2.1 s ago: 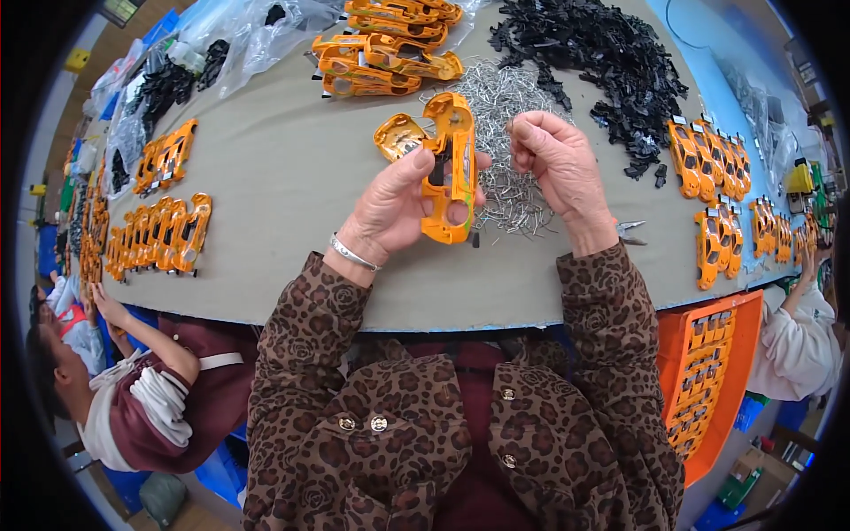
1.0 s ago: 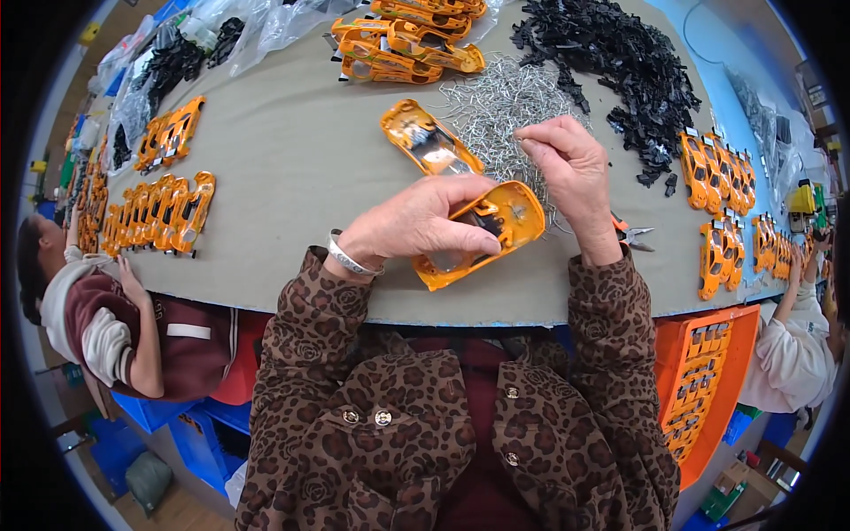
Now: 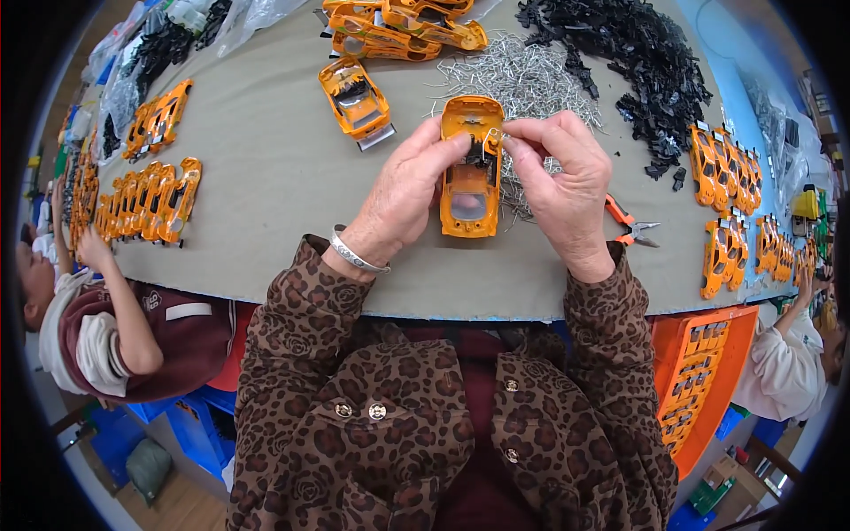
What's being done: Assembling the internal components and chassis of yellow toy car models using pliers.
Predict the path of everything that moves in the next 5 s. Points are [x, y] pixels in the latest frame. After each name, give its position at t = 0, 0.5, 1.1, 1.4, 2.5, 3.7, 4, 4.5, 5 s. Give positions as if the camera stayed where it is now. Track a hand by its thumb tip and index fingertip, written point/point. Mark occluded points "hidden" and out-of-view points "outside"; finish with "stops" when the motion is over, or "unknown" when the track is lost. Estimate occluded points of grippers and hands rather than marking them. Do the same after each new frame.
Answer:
yellow toy car shell: [470, 166] [478, 186] [457, 178] [476, 187] [467, 211] [459, 221] [449, 210] [311, 110] [224, 96]
orange-handled pliers: [627, 230] [627, 230] [627, 230] [627, 230] [704, 163] [535, 192] [528, 176] [614, 230] [616, 238]
small bent metal wire: [494, 137] [489, 140] [470, 136] hidden hidden [498, 194] hidden hidden hidden
left hand: [463, 136]/[472, 118] [483, 158]/[491, 142] [472, 146]/[480, 122] [480, 147]/[486, 124] [496, 189]/[511, 186] [491, 185]/[495, 188] [490, 179]/[499, 178] [322, 88]/[345, 49] [234, 106]/[231, 89]
right hand: [516, 141]/[513, 130] [513, 149]/[509, 137] [492, 174]/[497, 145] [498, 206]/[504, 158] [748, 161]/[714, 102] [616, 210]/[569, 112] [640, 211]/[565, 90] [561, 231]/[584, 185] [557, 238]/[584, 193]

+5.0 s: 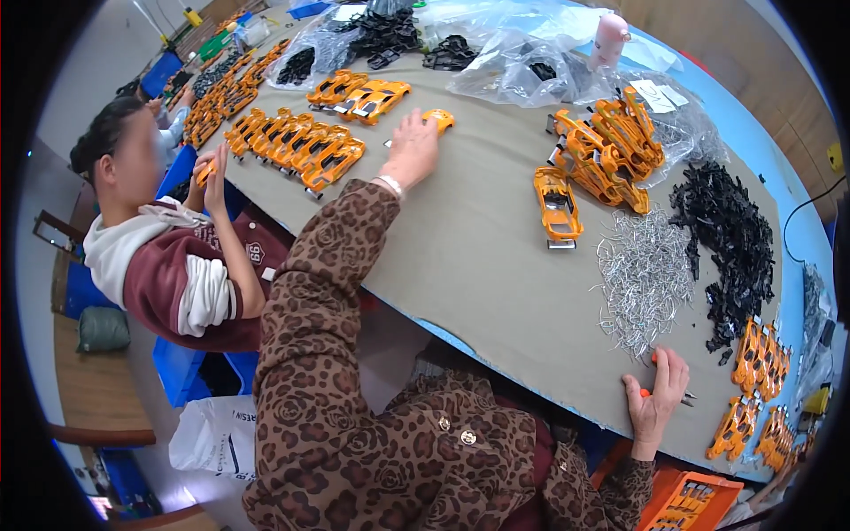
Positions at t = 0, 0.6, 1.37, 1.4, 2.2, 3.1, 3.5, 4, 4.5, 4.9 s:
yellow toy car shell: [425, 127] [395, 105] stops
yellow toy car shell: [556, 206] [556, 206] [570, 241] [579, 239] [612, 268] [610, 305] [610, 301] [608, 304] [598, 303] [596, 308]
small bent metal wire: hidden hidden hidden hidden [663, 269] [655, 279] [651, 277] [658, 279] [621, 280] [616, 278]
left hand: [425, 140]/[429, 123] [473, 135]/[469, 113] [574, 254]/[576, 210] [581, 252]/[587, 210] [621, 243]/[631, 262] [631, 302]/[640, 295] [630, 298]/[639, 290] [634, 284]/[639, 287] [611, 261]/[623, 268] [610, 290]/[621, 273]
right hand: [629, 376]/[661, 350] [627, 381]/[660, 356] [652, 271]/[654, 259] [648, 270]/[649, 258] [669, 275]/[667, 268] [662, 276]/[658, 261] [656, 280]/[653, 267] [668, 283]/[665, 275] [636, 286]/[637, 278] [627, 289]/[630, 282]

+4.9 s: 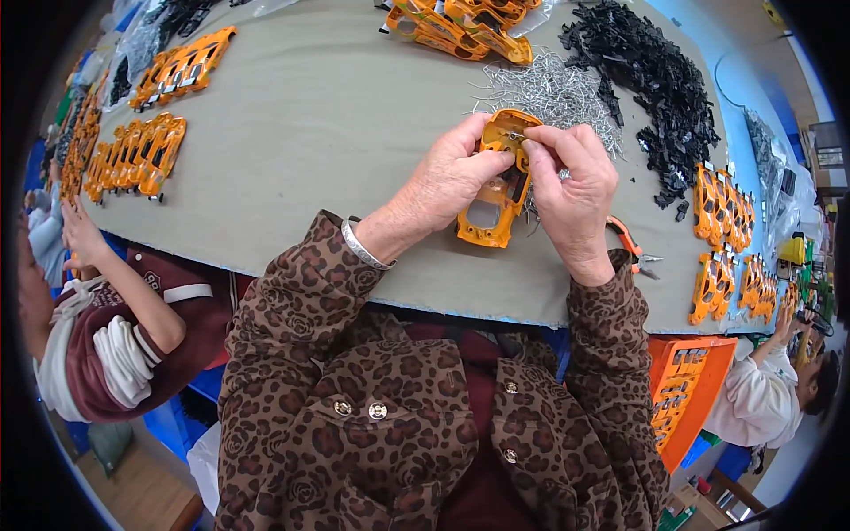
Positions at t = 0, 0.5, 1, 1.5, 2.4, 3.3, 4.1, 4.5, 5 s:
yellow toy car shell: [498, 179] [495, 176] [482, 174] [481, 188] [451, 206] [456, 197] [354, 95] [270, 39] [240, 34]
orange-handled pliers: [630, 258] [630, 258] [630, 258] [689, 239] [573, 158] [556, 170] [613, 249] stops
small bent metal wire: [514, 135] [513, 132] hidden hidden [499, 188] [500, 173] hidden hidden hidden
left hand: [510, 152]/[520, 129] [505, 141]/[515, 121] [501, 133]/[509, 122] [509, 157]/[519, 153] [492, 183]/[506, 187] [492, 167]/[495, 173] [359, 72]/[370, 56] [284, 56]/[289, 29] [261, 41]/[266, 16]
right hand: [534, 146]/[534, 136] [530, 146]/[529, 136] [595, 253]/[599, 192] [669, 243]/[682, 199] [717, 151]/[629, 68] [670, 208]/[600, 92] [567, 256]/[602, 215] [572, 258]/[602, 221] [575, 259]/[604, 223]

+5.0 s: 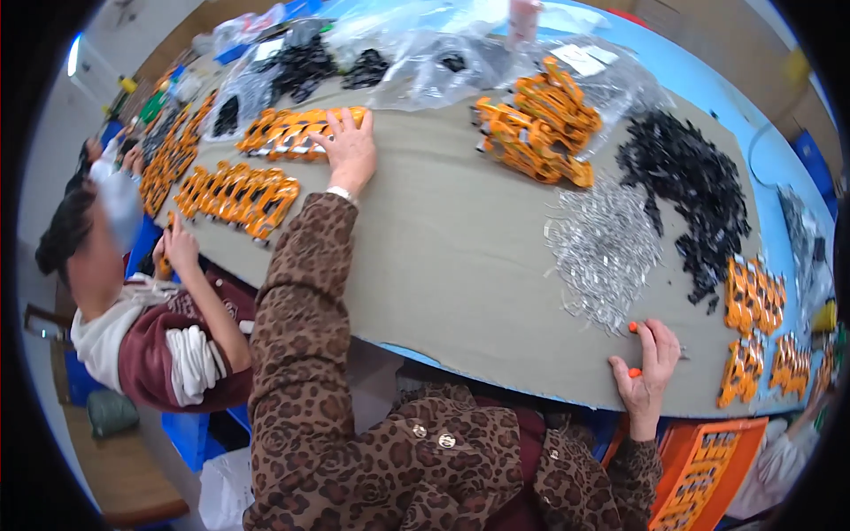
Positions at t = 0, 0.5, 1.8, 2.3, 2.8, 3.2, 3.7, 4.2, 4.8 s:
yellow toy car shell: [525, 133] [526, 139] [496, 251] [547, 254] [550, 275] [540, 277] [541, 274] [550, 277] [556, 286]
small bent metal wire: hidden hidden [612, 235] [644, 236] [640, 243] [634, 247] [627, 253] [597, 274] [570, 257]
left hand: [367, 136]/[372, 113] [554, 168]/[559, 152] [505, 251]/[497, 239] [555, 252]/[559, 241] [558, 267]/[564, 253] [549, 262]/[559, 248] [546, 257]/[556, 247] [537, 223]/[565, 241] [554, 241]/[570, 249]
right hand: [617, 359]/[644, 327] [616, 363]/[645, 333] [620, 244]/[617, 233] [647, 246]/[647, 232] [649, 252]/[646, 238] [643, 256]/[636, 239] [634, 260]/[629, 245] [604, 275]/[600, 267] [583, 269]/[581, 257]

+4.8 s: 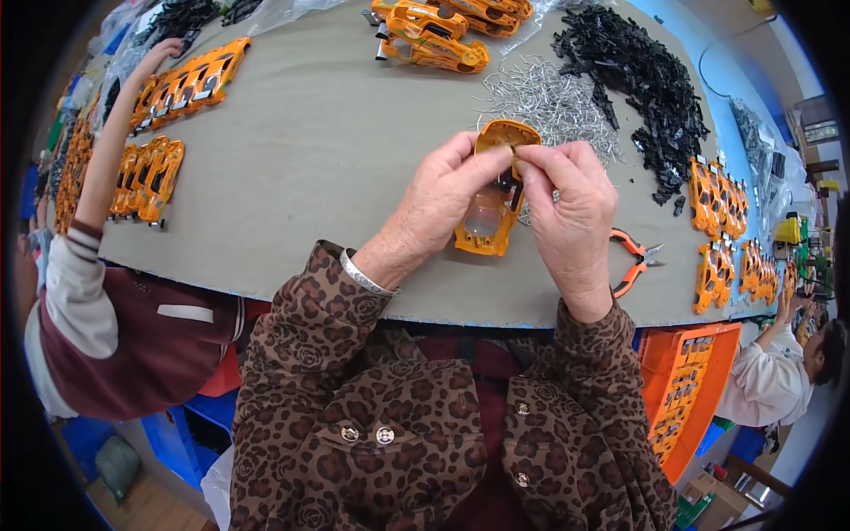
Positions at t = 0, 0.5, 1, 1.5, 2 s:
yellow toy car shell: [495, 189] [496, 192] [467, 196] [464, 217] [465, 227]
orange-handled pliers: [635, 259] [635, 259] [635, 259] [651, 255] [591, 175]
small bent metal wire: [513, 153] [511, 150] [485, 157] [500, 188] [507, 207]
left hand: [489, 135]/[509, 144] [501, 169]/[508, 151] [481, 158]/[495, 159] [487, 183]/[505, 176] [494, 202]/[513, 198]
right hand: [531, 166]/[527, 151] [528, 164]/[527, 147] [572, 245]/[581, 194] [635, 277]/[652, 219] [735, 143]/[666, 59]

